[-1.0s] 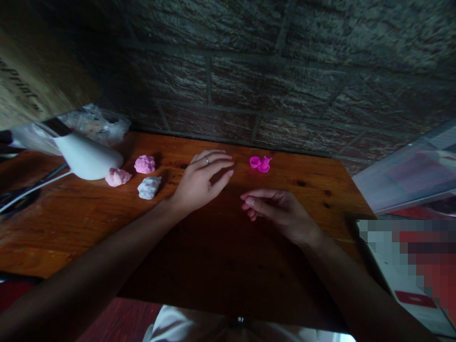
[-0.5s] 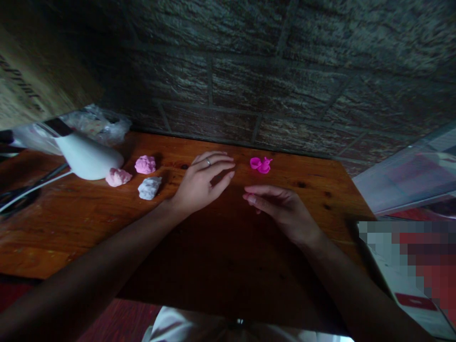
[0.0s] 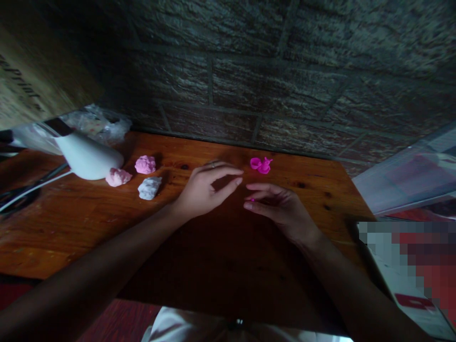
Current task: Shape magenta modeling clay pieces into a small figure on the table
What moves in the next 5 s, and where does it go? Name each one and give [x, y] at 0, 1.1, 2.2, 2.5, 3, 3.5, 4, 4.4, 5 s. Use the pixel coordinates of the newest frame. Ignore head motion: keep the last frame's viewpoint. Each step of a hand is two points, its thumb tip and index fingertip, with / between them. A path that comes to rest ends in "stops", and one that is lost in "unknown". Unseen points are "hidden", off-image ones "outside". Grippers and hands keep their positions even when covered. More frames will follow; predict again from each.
tiny magenta clay piece: [252, 199] [245, 193] [241, 183] [242, 186] [241, 184] [241, 182] [252, 191] [253, 191] [255, 195]
left hand: [239, 180]/[244, 177] [254, 203]/[250, 197] [251, 189]/[245, 190] [251, 193]/[247, 192] [249, 184]/[249, 190] [247, 176]/[252, 185] [256, 186]/[251, 201] [258, 190]/[252, 200] [257, 192]/[257, 204]
right hand: [245, 207]/[246, 188] [249, 199]/[245, 187] [254, 190]/[250, 190] [253, 191]/[249, 192] [251, 191]/[245, 194] [255, 190]/[254, 187] [248, 198]/[251, 190] [249, 199]/[250, 191] [248, 202]/[245, 188]

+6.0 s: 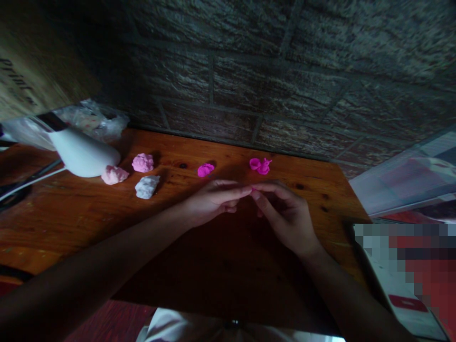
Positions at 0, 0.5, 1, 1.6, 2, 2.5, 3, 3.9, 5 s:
right hand: [254, 196]/[248, 190] [257, 190]/[251, 189] [257, 192]/[252, 192] [255, 192]/[251, 192] [253, 195]/[250, 185] [252, 196]/[250, 186] [253, 193]/[249, 189] [251, 194]/[248, 191] [243, 201]/[241, 198]

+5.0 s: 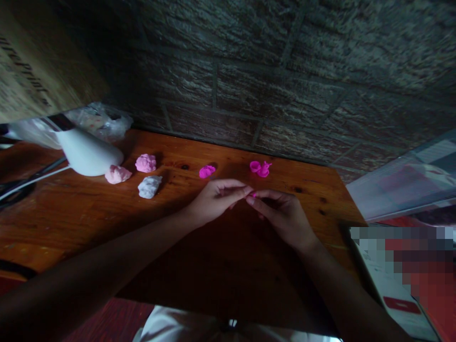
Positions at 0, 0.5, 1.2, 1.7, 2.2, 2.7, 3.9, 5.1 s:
tiny magenta clay piece: [254, 195] [253, 197] [252, 200] [252, 193] [251, 192] [246, 182] hidden hidden
magenta clay lump: [207, 171] [207, 171] [207, 171] [207, 171] [207, 171] [207, 171] [208, 170] [241, 200]
left hand: [252, 192]/[253, 195] [256, 204]/[258, 203] [256, 198]/[259, 197] [258, 200]/[261, 198] [259, 200]/[261, 198] [252, 186]/[255, 193] [215, 173]/[207, 169] [242, 202]/[238, 195]
right hand: [244, 203]/[242, 199] [248, 209]/[245, 209] [253, 202]/[250, 206] [252, 201]/[248, 205] [252, 201]/[249, 205] [256, 193]/[250, 194] [216, 168]/[209, 163] [245, 199]/[239, 199]

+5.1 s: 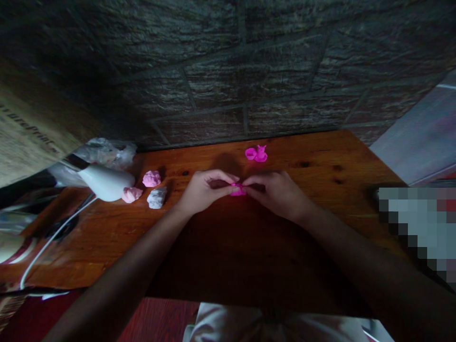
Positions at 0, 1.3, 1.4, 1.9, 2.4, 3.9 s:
left hand: [239, 191]/[234, 186] [223, 167]/[228, 160] [221, 165]/[226, 158] [217, 166]/[217, 167] [217, 167]/[221, 167] [224, 168]/[224, 165]
right hand: [245, 188]/[239, 190] [241, 176]/[242, 179] [240, 176]/[242, 181] [237, 185]/[239, 187] [239, 183]/[236, 182] [241, 187]/[239, 183]

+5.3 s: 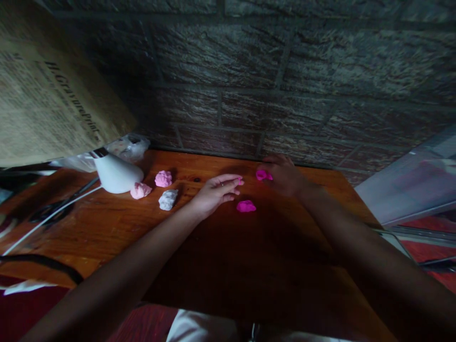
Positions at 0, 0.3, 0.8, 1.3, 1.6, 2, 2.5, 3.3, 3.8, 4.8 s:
tiny magenta clay piece: [240, 179] [241, 179] [242, 180] [248, 187] hidden hidden hidden hidden hidden hidden
magenta clay cup: [261, 174] [260, 175] [261, 170] [252, 186] [251, 188] [254, 190] [257, 196] [260, 197] [260, 196] [257, 194]
left hand: [243, 183]/[242, 178] [243, 183]/[242, 179] [243, 184]/[242, 180] [248, 192]/[251, 191] [249, 193]/[252, 194] [249, 196]/[254, 197] [255, 192]/[253, 187] [259, 198]/[259, 191] [260, 199]/[259, 192] [255, 193]/[252, 187]
right hand: [264, 176]/[258, 175] [260, 178]/[259, 181] [266, 172]/[259, 174] [257, 186]/[250, 189] [255, 188]/[249, 190] [259, 188]/[252, 189] [266, 195]/[264, 187] [264, 198]/[258, 191] [263, 196]/[259, 189] [274, 177]/[271, 170]

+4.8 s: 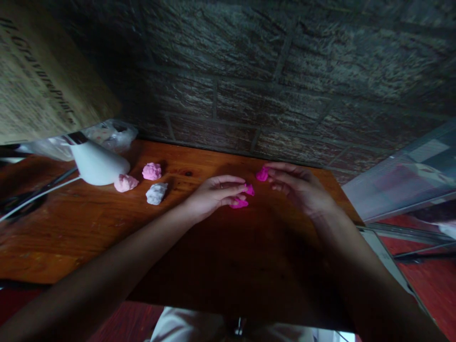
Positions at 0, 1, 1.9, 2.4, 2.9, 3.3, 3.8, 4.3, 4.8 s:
magenta clay cup: [249, 190] [241, 191] [243, 185] [245, 183] [246, 183] [244, 182] [237, 180] stops
left hand: [248, 189]/[245, 183] [242, 186]/[238, 185] [244, 182]/[239, 181] [246, 184]/[239, 181] [247, 184]/[239, 181] [245, 181]/[238, 178] [232, 176]/[239, 178] [235, 180]/[239, 181] [236, 180]/[239, 181]
right hand: [267, 173]/[264, 166] [247, 193]/[241, 189] [246, 188]/[243, 184] [250, 190]/[246, 185] [249, 191]/[248, 183] [254, 187]/[253, 180] [253, 188]/[251, 185] [252, 191]/[249, 188] [250, 193]/[248, 185]

